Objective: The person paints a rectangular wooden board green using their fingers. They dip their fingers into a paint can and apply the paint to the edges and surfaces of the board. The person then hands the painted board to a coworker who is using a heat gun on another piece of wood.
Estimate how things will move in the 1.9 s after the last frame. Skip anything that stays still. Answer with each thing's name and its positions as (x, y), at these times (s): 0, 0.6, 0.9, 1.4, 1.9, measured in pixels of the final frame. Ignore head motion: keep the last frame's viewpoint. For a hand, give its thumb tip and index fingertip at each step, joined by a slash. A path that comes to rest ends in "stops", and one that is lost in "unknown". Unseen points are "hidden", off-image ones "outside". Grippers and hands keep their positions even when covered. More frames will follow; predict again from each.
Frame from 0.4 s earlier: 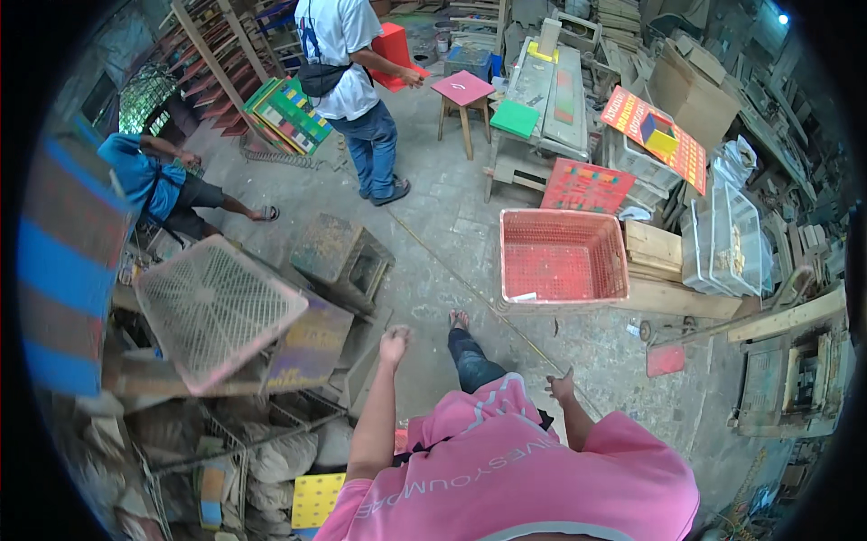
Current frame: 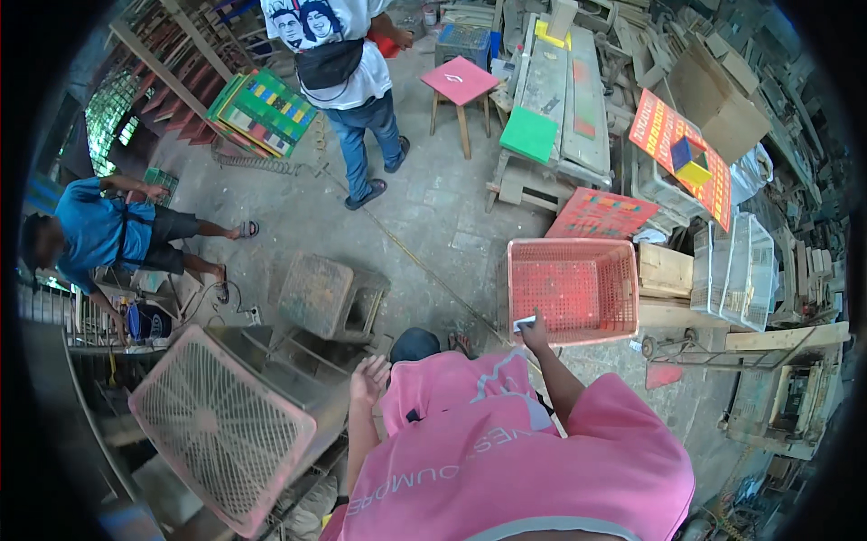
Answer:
wooden stool with pink square seat: (461, 83) (461, 83) (461, 83) (457, 83) (440, 99)
left hand: (364, 363)/(375, 359) (384, 154)/(391, 162) (415, 121)/(422, 128) (446, 103)/(441, 116) (414, 125)/(414, 133)
right hand: (519, 325)/(536, 304) (463, 179)/(479, 166) (462, 145)/(477, 141) (489, 131)/(498, 137) (494, 140)/(503, 146)

